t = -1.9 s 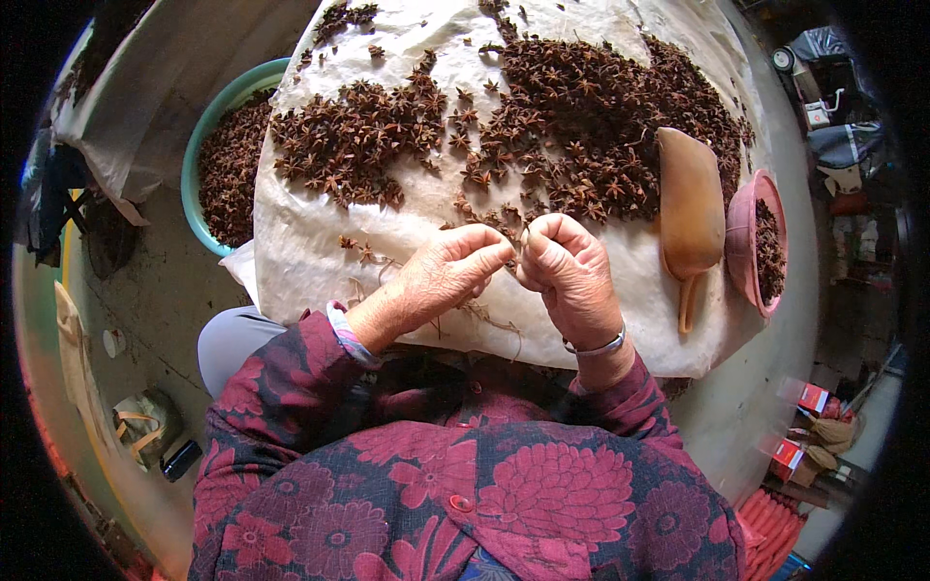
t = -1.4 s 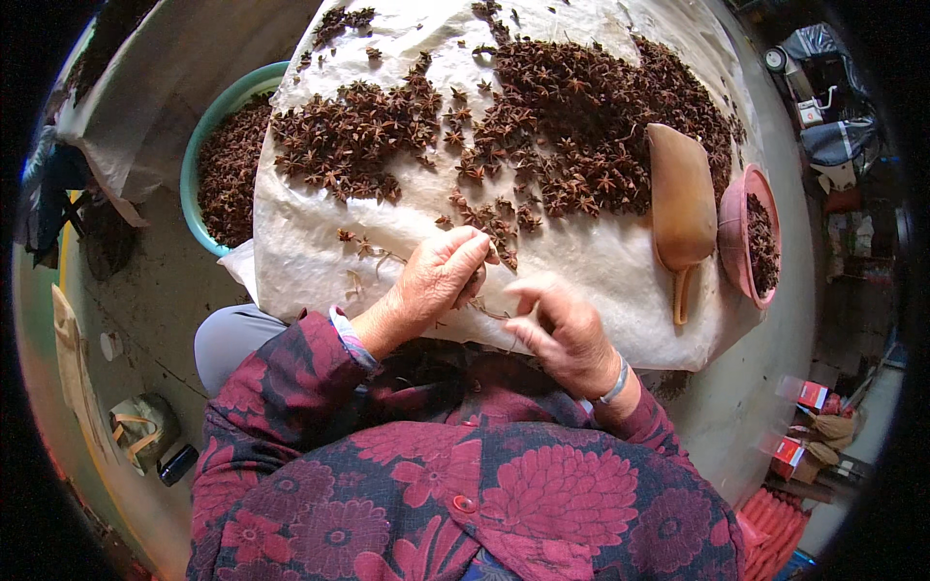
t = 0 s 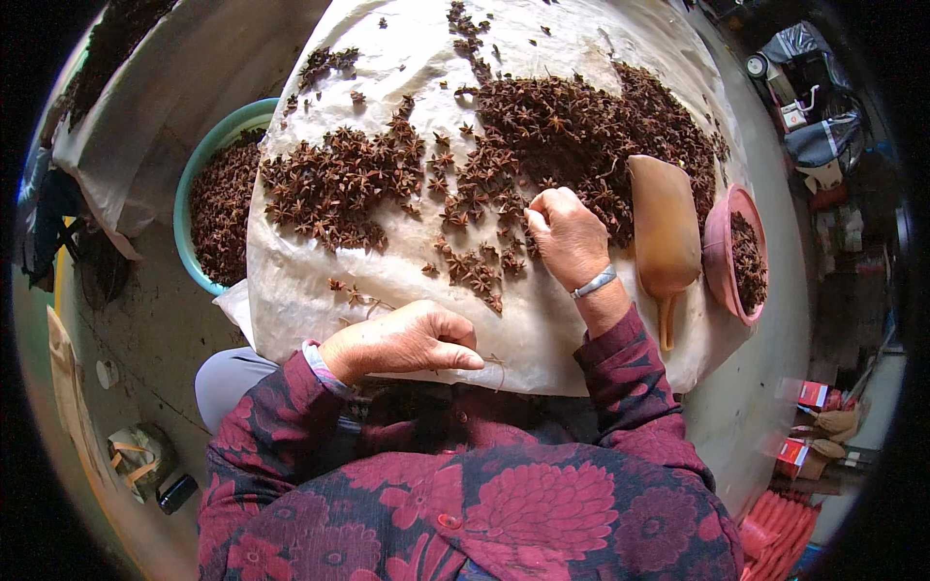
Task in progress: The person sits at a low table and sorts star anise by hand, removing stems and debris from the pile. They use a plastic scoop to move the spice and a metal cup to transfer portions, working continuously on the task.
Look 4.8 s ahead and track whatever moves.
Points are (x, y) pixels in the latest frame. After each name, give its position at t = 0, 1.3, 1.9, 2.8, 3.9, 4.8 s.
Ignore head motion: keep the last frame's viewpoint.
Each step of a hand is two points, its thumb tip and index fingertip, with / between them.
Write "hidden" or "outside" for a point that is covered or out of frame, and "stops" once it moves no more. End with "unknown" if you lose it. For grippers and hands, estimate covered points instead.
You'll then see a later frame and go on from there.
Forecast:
brown star anise pod: hidden hidden hidden hidden (491, 223) (477, 291)
left hand: (477, 359)/(467, 361) (402, 231)/(398, 195) (445, 251)/(443, 233) (428, 230)/(442, 247) (400, 223)/(415, 238) (459, 268)/(469, 281)
right hand: (530, 214)/(540, 213) (510, 243)/(509, 228) (499, 229)/(502, 227) (535, 205)/(534, 197) (472, 211)/(477, 213) (499, 302)/(500, 300)

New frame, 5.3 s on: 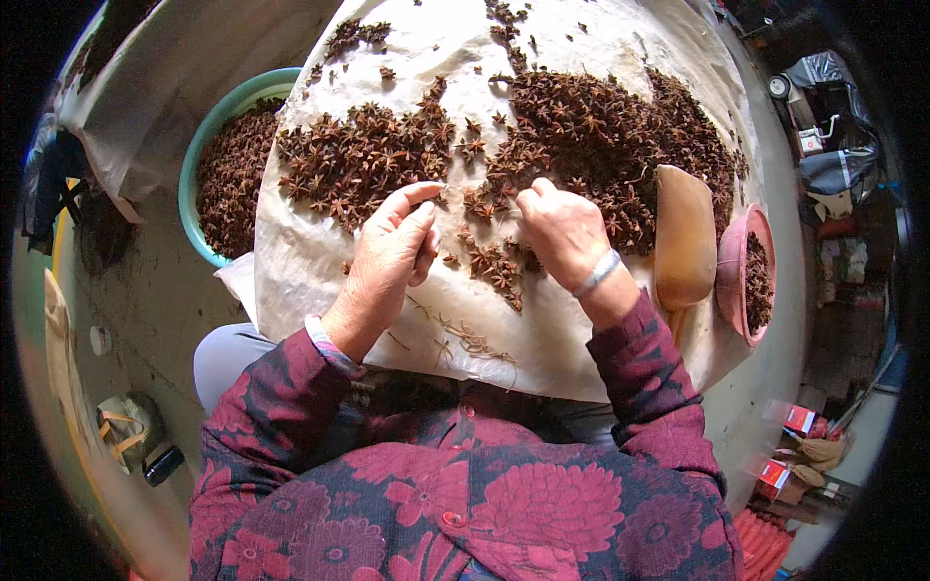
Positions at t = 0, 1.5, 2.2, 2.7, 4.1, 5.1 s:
left hand: (429, 207)/(440, 191) (483, 242)/(489, 251) (497, 263)/(490, 270) (479, 238)/(485, 262) (426, 197)/(438, 189) (454, 241)/(466, 216)
right hand: (531, 211)/(534, 213) (544, 215)/(550, 216) (519, 307)/(512, 314) (532, 228)/(540, 228) (501, 227)/(503, 205) (567, 245)/(556, 213)

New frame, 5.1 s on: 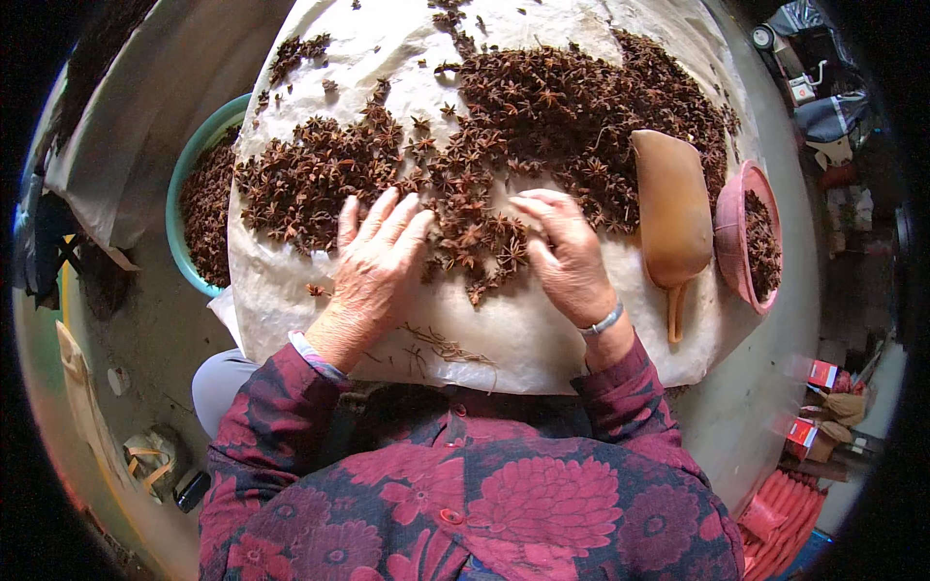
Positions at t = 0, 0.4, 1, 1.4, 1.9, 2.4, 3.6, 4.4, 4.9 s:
brown star anise pod: hidden hidden hidden hidden hidden hidden hidden (492, 262) (495, 329)
left hand: (419, 245)/(427, 218) (434, 285)/(452, 254) (463, 286)/(461, 252) (348, 203)/(368, 195) (343, 202)/(359, 202) (397, 207)/(386, 179) (474, 299)/(481, 293) (416, 249)/(431, 252) (476, 302)/(491, 333)
right hand: (538, 233)/(521, 201) (524, 229)/(522, 217) (474, 273)/(478, 274) (463, 313)/(462, 305) (409, 201)/(419, 202) (535, 224)/(538, 219) (504, 309)/(506, 308) (483, 258)/(492, 259) (505, 330)/(506, 327)

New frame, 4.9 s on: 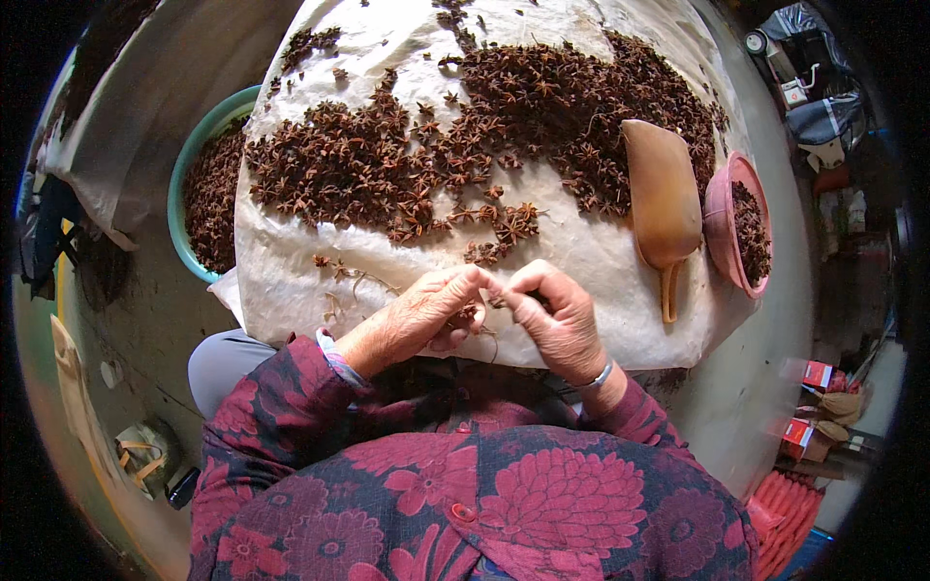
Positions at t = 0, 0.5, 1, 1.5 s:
brown star anise pod: (496, 298) (421, 245) hidden hidden
brown star anise pod: (525, 215) (525, 215) (531, 216) (488, 280)
left hand: (478, 270)/(491, 304) (415, 213)/(438, 231) (463, 242)/(474, 256) (476, 265)/(489, 266)
right hand: (506, 298)/(506, 295) (486, 312)/(485, 304) (544, 222)/(553, 218) (501, 290)/(506, 282)

